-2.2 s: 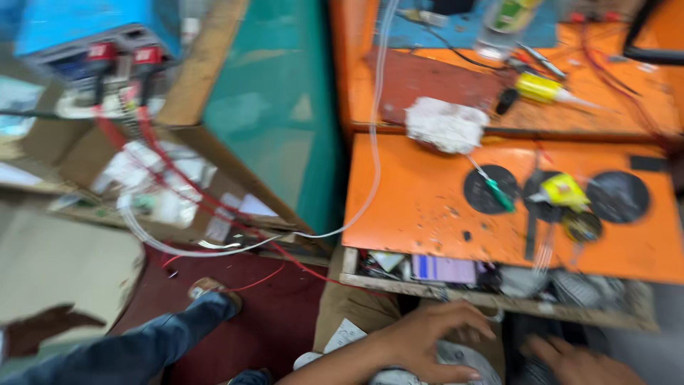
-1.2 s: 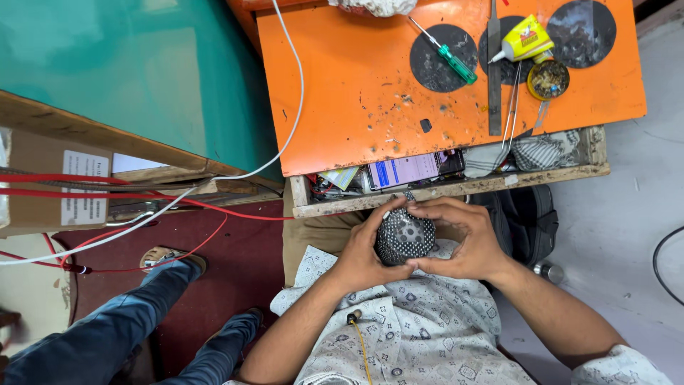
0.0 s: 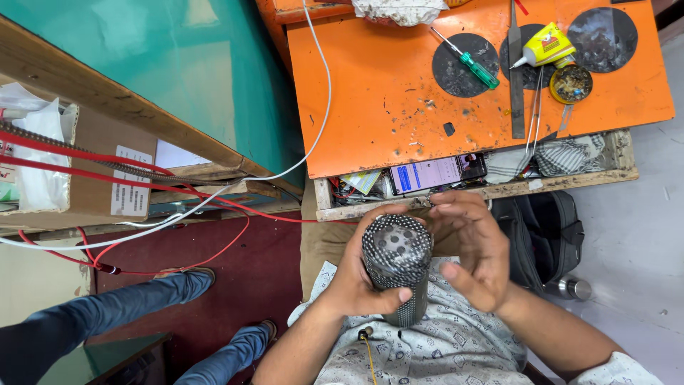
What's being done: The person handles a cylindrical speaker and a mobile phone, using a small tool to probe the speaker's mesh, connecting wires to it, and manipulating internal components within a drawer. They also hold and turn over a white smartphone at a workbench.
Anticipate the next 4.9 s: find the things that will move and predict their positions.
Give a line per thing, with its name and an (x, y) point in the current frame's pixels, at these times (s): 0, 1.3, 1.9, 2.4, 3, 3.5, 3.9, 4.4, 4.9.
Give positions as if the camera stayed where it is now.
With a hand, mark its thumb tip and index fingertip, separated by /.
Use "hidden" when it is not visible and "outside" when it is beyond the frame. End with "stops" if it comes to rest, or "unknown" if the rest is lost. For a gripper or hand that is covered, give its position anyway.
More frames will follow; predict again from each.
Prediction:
cylindrical black mesh speaker: (399, 265) (389, 255) (390, 259) (395, 258) (411, 267) (490, 244) (474, 249) (452, 249) (450, 238)
red multi-head charging cable: (295, 219) (295, 219) (295, 219) (295, 219) (295, 219) (281, 259) (208, 292) (303, 214) (365, 239)
left hand: (401, 293)/(401, 210) (409, 247)/(385, 218) (407, 242)/(382, 217) (421, 259)/(399, 231) (363, 250)/(374, 233) (343, 252)/(338, 248) (158, 330)/(145, 321) (374, 237)/(364, 216) (378, 238)/(373, 230)
right hand: (439, 265)/(439, 210) (403, 274)/(390, 225) (402, 267)/(397, 219) (401, 283)/(413, 224) (408, 271)/(431, 225) (507, 248)/(525, 191) (486, 265)/(498, 214) (446, 272)/(471, 233) (448, 251)/(471, 216)

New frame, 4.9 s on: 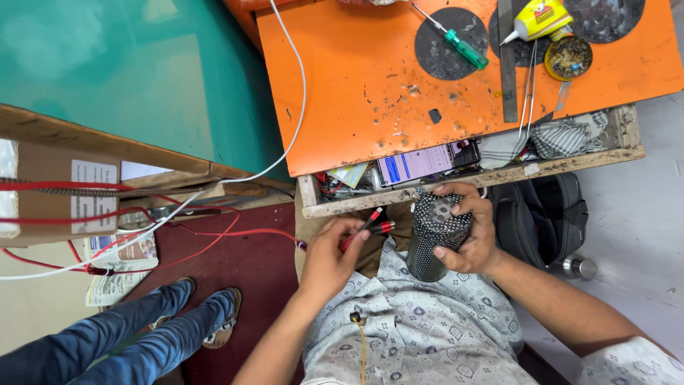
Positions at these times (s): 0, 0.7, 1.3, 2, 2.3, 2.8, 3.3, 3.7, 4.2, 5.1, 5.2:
cylindrical black mesh speaker: (436, 234) (436, 240) (438, 245) (442, 269) (442, 273) (437, 272) (464, 289) (471, 311) stops
red multi-head charging cable: (351, 237) (370, 237) (372, 233) (370, 252) (368, 252) (373, 256) (354, 267) (346, 288) (349, 295) stops
left hand: (364, 235)/(359, 227) (385, 234)/(380, 232) (389, 235)/(384, 224) (388, 258)/(388, 246) (385, 258)/(385, 245) (381, 260)/(382, 249) (366, 276)/(368, 261) (357, 295)/(354, 281) (361, 301)/(361, 287) (367, 303)/(366, 289) (368, 304)/(368, 288)
right hand: (434, 247)/(457, 210) (447, 250)/(458, 209) (457, 255)/(461, 212) (479, 257)/(453, 210) (479, 250)/(444, 209) (470, 249)/(439, 209) (502, 252)/(455, 213) (520, 281)/(457, 239) stops

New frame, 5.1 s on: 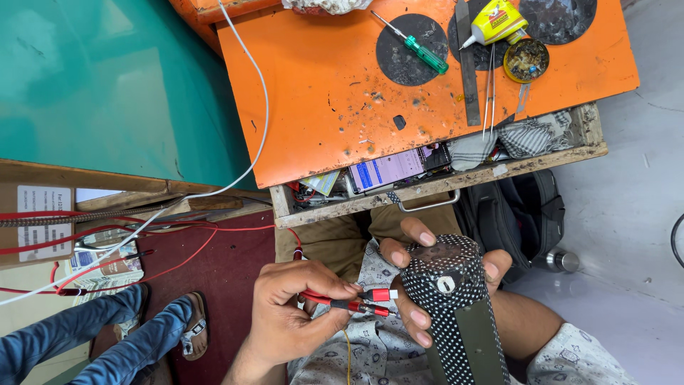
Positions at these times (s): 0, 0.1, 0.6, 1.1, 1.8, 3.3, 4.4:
cylindrical black mesh speaker: (456, 310) (455, 310) (449, 312) (410, 328) (391, 273) (357, 263) (374, 259)
red multi-head charging cable: (338, 303) (338, 303) (356, 296) (312, 229) stops
metal tweezers: (489, 93) (489, 93) (489, 93) (489, 93) (516, 81) (385, 259) (372, 289)
left hand: (347, 307)/(345, 293) (348, 308)/(347, 292) (361, 318)/(359, 293) (373, 353)/(389, 287) (364, 274)/(354, 249) (344, 271)/(346, 238) (341, 266)/(343, 240)
right hand: (497, 272)/(428, 242) (497, 273)/(430, 242) (483, 267)/(419, 237) (396, 275)/(356, 274) (516, 107)/(531, 82) (373, 263)/(376, 256) (355, 282)/(359, 277)

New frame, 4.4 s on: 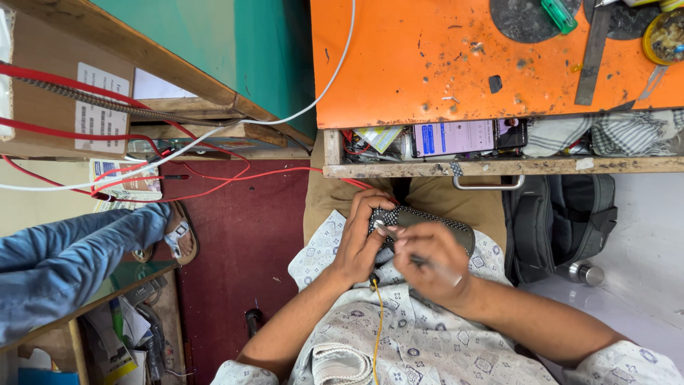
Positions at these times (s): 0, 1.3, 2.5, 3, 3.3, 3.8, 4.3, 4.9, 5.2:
cylindrical black mesh speaker: (419, 229) (393, 231) (394, 232) (398, 230) (399, 230) (399, 230) (410, 227) (420, 229) (423, 230)
metal tweezers: (422, 260) (427, 235) (427, 232) (438, 251) (431, 248) (431, 247) (436, 261) (427, 266) (399, 252)
right hand: (395, 248)/(403, 244) (401, 238)/(407, 232) (397, 234)/(405, 229) (409, 243)/(422, 240) (402, 242)/(415, 239) (402, 240)/(415, 239) (404, 251)/(419, 249) (396, 248)/(406, 254) (388, 253)/(395, 258)

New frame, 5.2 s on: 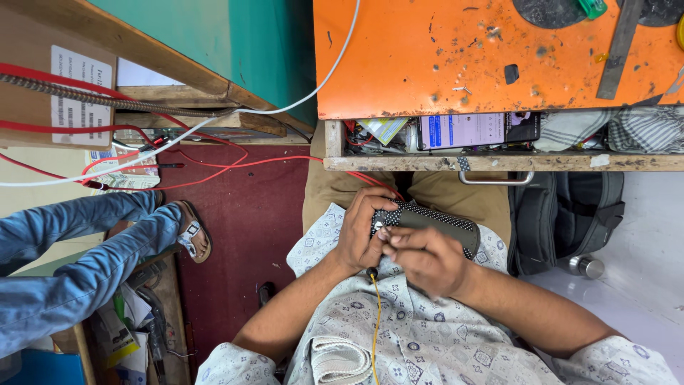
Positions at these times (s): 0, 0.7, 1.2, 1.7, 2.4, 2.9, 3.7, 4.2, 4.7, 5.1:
cylindrical black mesh speaker: (425, 226) (424, 231) (417, 240) (339, 237) (341, 235) (333, 231) (338, 222) (340, 218) (341, 206) (347, 207)
red multi-head charging cable: (359, 176) (359, 176) (359, 176) (378, 183) (406, 191) (410, 213) (392, 213) (396, 223) stops
metal tweezers: (401, 248) (553, 229) (608, 138) hidden hidden hidden hidden hidden hidden hidden
left hand: (387, 229)/(389, 203) (389, 230)/(392, 201) (386, 263)/(386, 217) (314, 270)/(279, 211) (342, 239)/(340, 183) (314, 236)/(308, 171) (334, 223)/(326, 163) (345, 222)/(331, 160) (359, 226)/(339, 176) (369, 226)/(345, 176)
right hand: (389, 248)/(397, 254) (488, 199)/(528, 188) (627, 152)/(617, 140) (402, 214)/(398, 194) (476, 217)/(419, 193) (459, 219)/(438, 209) (387, 216)/(374, 202) (381, 225)/(379, 212) (385, 230)/(388, 221) (388, 226)/(389, 218)

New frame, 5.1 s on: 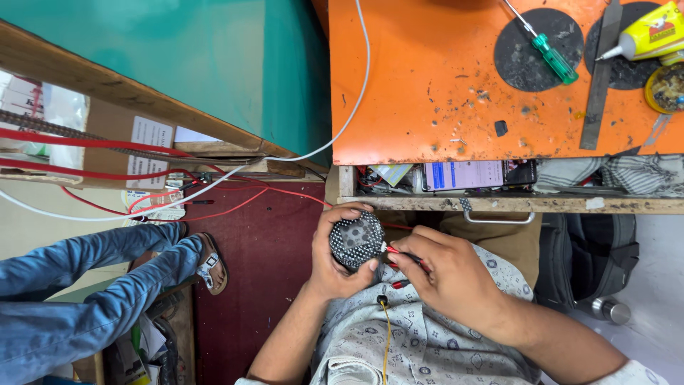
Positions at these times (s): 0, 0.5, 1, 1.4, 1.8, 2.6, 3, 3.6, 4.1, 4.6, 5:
cylindrical black mesh speaker: (357, 242) (374, 254) (376, 252) (396, 244) (404, 217) (399, 238) (386, 259) (387, 257) (394, 257) (412, 269) (413, 265)
red multi-head charging cable: (404, 258) (415, 246) (322, 217) stops
left hand: (377, 260)/(356, 213) (396, 271)/(354, 223) (395, 272)/(357, 227) (394, 242)/(384, 221) (403, 215)/(394, 195) (386, 242)/(386, 217) (374, 265)/(375, 238) (389, 259)/(372, 235) (419, 274)/(366, 231) (429, 297)/(419, 253) (429, 295)/(422, 251)
right hand: (394, 260)/(395, 253) (407, 274)/(406, 243) (386, 285)/(385, 255) (368, 244)/(369, 225) (394, 198)/(405, 186) (386, 243)/(404, 239) (378, 258)/(392, 253) (368, 268)/(388, 251) (389, 276)/(409, 258) (437, 307)/(451, 284) (431, 302)/(449, 280)

